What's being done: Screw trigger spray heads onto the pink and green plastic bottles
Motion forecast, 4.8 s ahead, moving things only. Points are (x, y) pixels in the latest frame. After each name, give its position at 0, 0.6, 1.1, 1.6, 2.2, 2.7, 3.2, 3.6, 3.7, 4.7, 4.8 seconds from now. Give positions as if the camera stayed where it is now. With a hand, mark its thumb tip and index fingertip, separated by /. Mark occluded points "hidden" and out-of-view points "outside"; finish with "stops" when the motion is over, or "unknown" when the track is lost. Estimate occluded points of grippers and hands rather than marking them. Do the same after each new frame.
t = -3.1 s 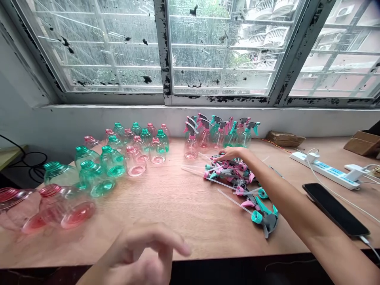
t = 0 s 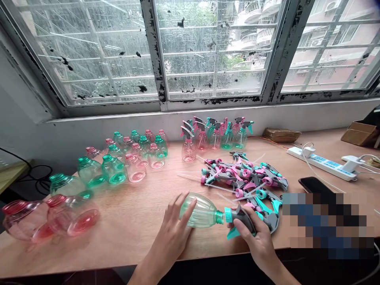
clear green plastic bottle: (201, 212) (199, 208) (201, 216) (201, 218) (200, 218) stops
teal and gray trigger spray head: (240, 219) (233, 214) (237, 221) stops
left hand: (187, 219)/(197, 200) (193, 214)/(190, 194) (190, 230)/(177, 194) (197, 243)/(176, 197) (197, 243)/(177, 197) (198, 241)/(181, 196) (199, 245)/(182, 197) (196, 239)/(184, 198) (197, 241)/(182, 197) stops
right hand: (235, 220)/(233, 213) (225, 211)/(224, 203) (225, 223)/(225, 214) stops

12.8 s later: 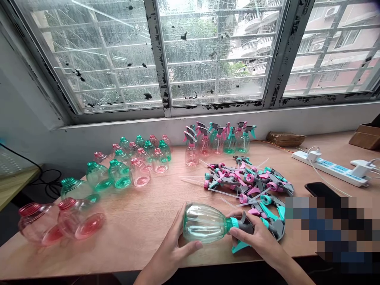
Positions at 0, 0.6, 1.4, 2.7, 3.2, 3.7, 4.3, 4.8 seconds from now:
left hand: (200, 241)/(188, 202) (199, 243)/(181, 201) (203, 250)/(187, 201) (199, 231)/(195, 202) (200, 235)/(195, 205) (198, 234)/(190, 202) (199, 242)/(185, 202) (202, 249)/(185, 201)

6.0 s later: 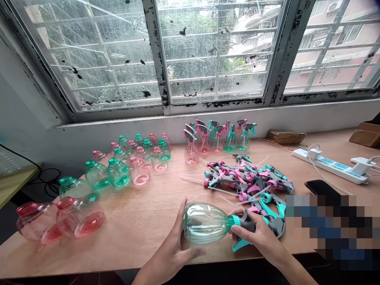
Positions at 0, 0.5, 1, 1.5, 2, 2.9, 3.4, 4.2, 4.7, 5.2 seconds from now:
left hand: (203, 248)/(184, 200) (200, 243)/(186, 200) (200, 241)/(188, 202) (200, 240)/(188, 201) (201, 243)/(184, 201) (199, 239)/(186, 199) (203, 245)/(188, 202) (204, 246)/(187, 201) (204, 250)/(185, 199) (200, 243)/(187, 201)

